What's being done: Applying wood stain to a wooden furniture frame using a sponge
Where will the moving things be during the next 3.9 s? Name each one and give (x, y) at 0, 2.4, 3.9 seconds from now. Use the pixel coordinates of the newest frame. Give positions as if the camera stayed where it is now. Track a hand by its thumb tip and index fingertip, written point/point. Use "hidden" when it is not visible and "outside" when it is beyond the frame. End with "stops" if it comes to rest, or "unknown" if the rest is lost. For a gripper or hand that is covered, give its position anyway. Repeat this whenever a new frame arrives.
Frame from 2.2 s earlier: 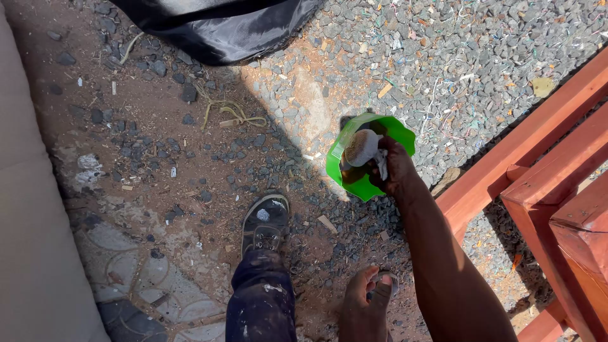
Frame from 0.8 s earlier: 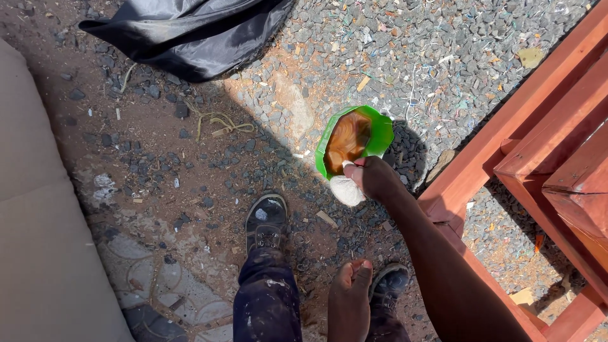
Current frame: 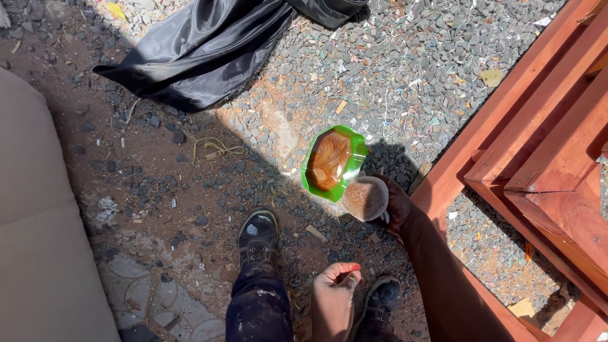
white cloth-wrapped sponge pad: (366, 199) outside (503, 297)
left hand: (358, 273)/(360, 266) (538, 236)/(526, 267) outside/(607, 238)
right hand: (368, 199)/(358, 204) outside (502, 322)/(489, 301)

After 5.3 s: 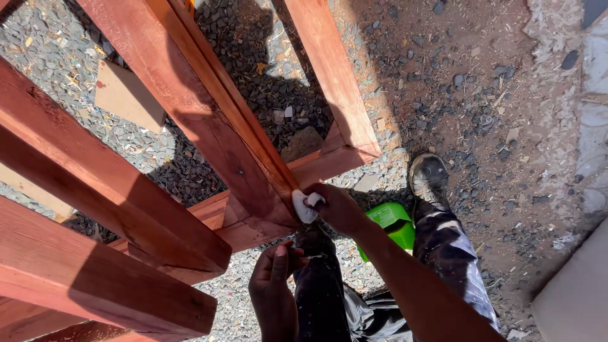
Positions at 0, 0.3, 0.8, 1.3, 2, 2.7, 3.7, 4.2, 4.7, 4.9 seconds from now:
white cloth-wrapped sponge pad: (304, 206) (310, 207) (295, 182) (294, 195) (309, 217) (313, 236) (301, 194) (293, 170) (308, 218) (321, 250)
left hand: (279, 251)/(289, 243) (278, 251)/(288, 245) (272, 260)/(281, 254) (264, 268)/(273, 262) (261, 271)/(272, 263) (278, 254)/(290, 249) (291, 251)/(299, 247) (297, 246)/(304, 243) (286, 245)/(294, 242) (290, 248)/(299, 244)
right hand: (311, 204)/(303, 200) (312, 201)/(311, 202) (287, 171)/(287, 163) (298, 177)/(306, 184) (310, 218)/(310, 203) (310, 220)/(314, 227) (309, 193)/(300, 191) (301, 155)/(299, 163) (306, 211)/(320, 212) (322, 241)/(324, 240)

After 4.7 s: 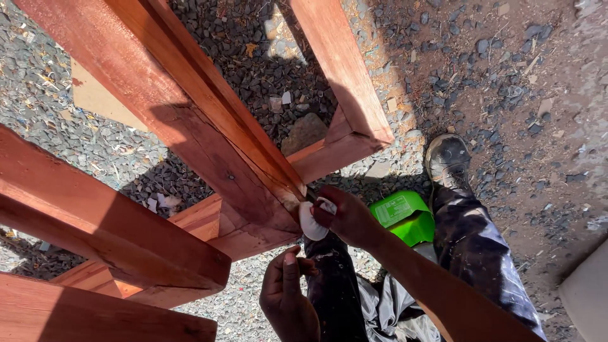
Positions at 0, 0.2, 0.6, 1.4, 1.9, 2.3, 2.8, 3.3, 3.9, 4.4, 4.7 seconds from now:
green plastic stain container: (403, 219) (403, 219) (403, 219) (396, 227) (394, 220) (406, 194) (409, 172) (429, 157) (466, 140) (492, 134) outside
white cloth-wrapped sponge pad: (313, 219) (331, 253) (319, 238) (425, 232) (432, 229) (447, 189) (458, 171) (482, 168) (534, 152) (575, 186) (600, 224)
left hand: (289, 256)/(299, 250) (294, 258)/(304, 252) (288, 272)/(300, 265) (376, 238)/(366, 232) (385, 244)/(373, 237) (390, 228)/(373, 222) (401, 206)/(387, 192) (420, 180)/(391, 168) (435, 139)/(409, 129) (416, 134)/(416, 110) outside/(518, 94)
right hand: (310, 212)/(327, 212) (331, 243)/(334, 242) (318, 229)/(322, 233) (424, 215)/(424, 211) (421, 209)/(429, 209) (428, 173)/(434, 170) (437, 153)/(446, 147) (468, 146)/(482, 148) (522, 135)/(539, 135) (559, 157)/(548, 164) (594, 190)/(582, 176)

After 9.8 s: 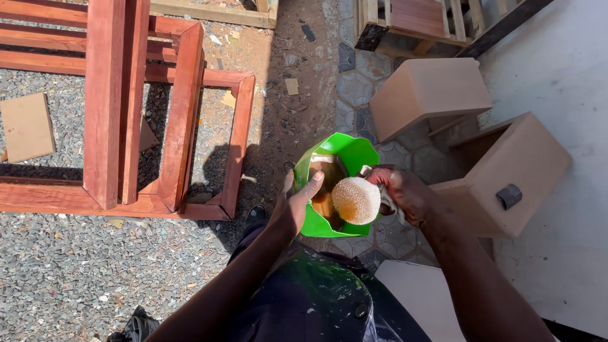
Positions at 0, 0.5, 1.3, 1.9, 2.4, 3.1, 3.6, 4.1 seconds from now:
green plastic stain container: (336, 184) (324, 146) (299, 52) outside outside outside outside outside
white cloth-wrapped sponge pad: (356, 200) (350, 186) (308, 74) (333, 6) outside outside outside outside
left hand: (330, 168)/(297, 170) (320, 114)/(296, 131) (286, 27)/(265, 54) outside outside outside outside outside
right hand: (362, 189)/(360, 182) (334, 161)/(342, 171) (311, 59)/(309, 63) outside/(319, 0) outside outside outside outside

